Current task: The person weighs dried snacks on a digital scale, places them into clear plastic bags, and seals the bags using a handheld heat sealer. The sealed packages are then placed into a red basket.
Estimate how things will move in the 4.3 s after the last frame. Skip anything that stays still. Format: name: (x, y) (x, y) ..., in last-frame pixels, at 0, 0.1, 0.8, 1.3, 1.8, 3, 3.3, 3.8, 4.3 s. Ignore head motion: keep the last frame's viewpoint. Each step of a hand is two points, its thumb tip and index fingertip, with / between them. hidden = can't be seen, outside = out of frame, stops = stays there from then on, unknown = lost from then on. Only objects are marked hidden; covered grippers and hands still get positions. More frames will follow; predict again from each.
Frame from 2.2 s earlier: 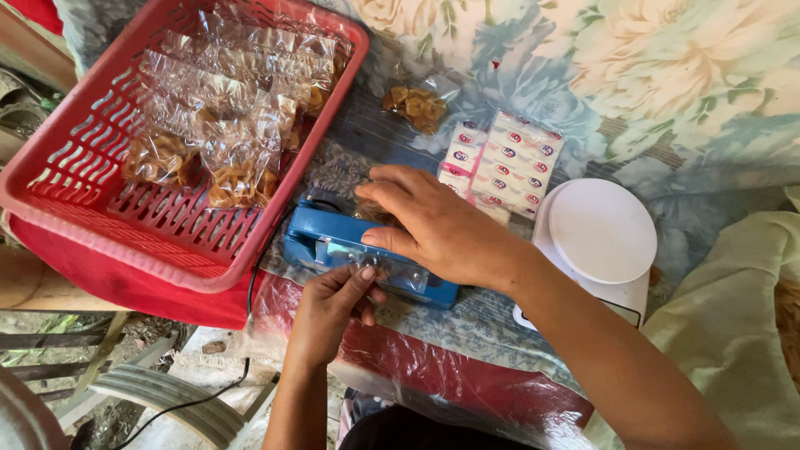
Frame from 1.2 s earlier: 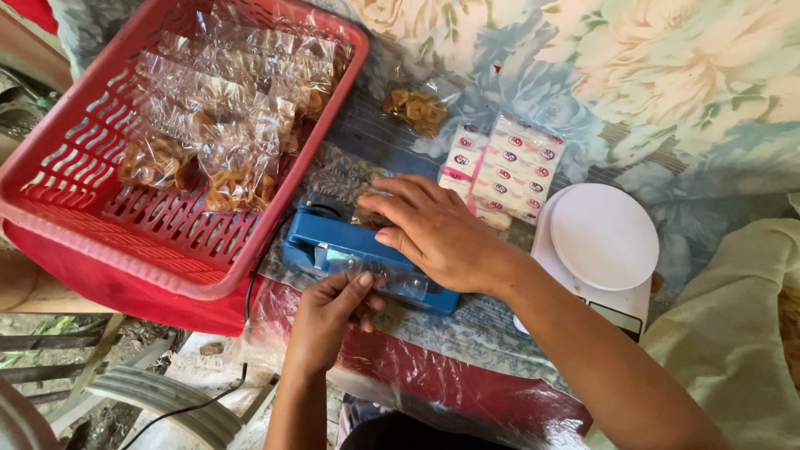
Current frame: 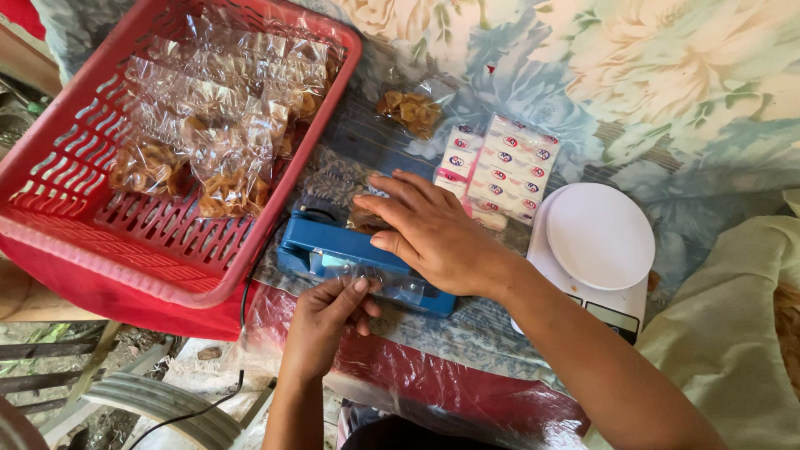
clear plastic bag of dried snacks: (369, 226) (369, 226) (367, 226) (369, 218) (373, 212) (374, 204) (379, 203) (371, 213) (371, 218)
right hand: (377, 243)/(361, 201) (377, 243)/(362, 201) (374, 245)/(362, 204) (357, 233)/(357, 197) (412, 161)/(411, 165) (383, 218)/(370, 178) (389, 210)/(376, 171) (391, 214)/(378, 192) (412, 307)/(416, 267)

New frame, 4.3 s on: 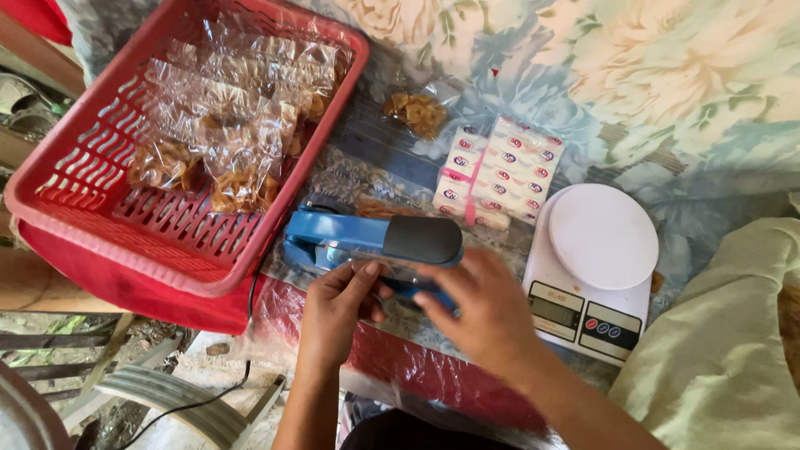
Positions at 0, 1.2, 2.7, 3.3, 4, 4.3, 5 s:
right hand: (422, 300)/(427, 261) (424, 327)/(422, 306) (401, 247)/(384, 214) (406, 245)/(386, 215) stops

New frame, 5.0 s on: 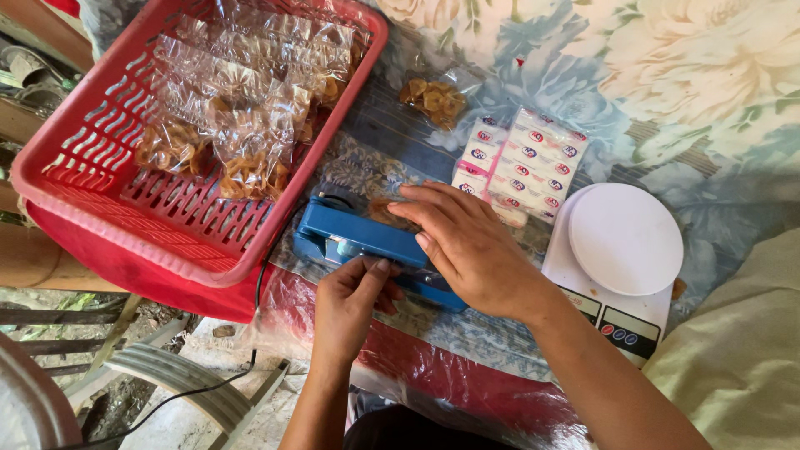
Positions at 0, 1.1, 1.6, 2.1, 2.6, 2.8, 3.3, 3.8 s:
clear plastic bag of dried snacks: (385, 214) (386, 212) (396, 261) (397, 260) (398, 261) (415, 267) (600, 244) (630, 270)
left hand: (383, 262)/(396, 272) (380, 259)/(394, 268) (379, 259)/(393, 266) (377, 258)/(393, 266) (376, 255)/(394, 261) (393, 270)/(410, 274) (552, 322)/(524, 250) (586, 286)/(587, 257)
right hand: (420, 241)/(398, 209) (411, 237)/(396, 213) (487, 178)/(461, 146) (409, 282)/(409, 248) (413, 271)/(408, 252) (448, 243)/(443, 226) (684, 236)/(670, 230) (715, 300)/(685, 231)

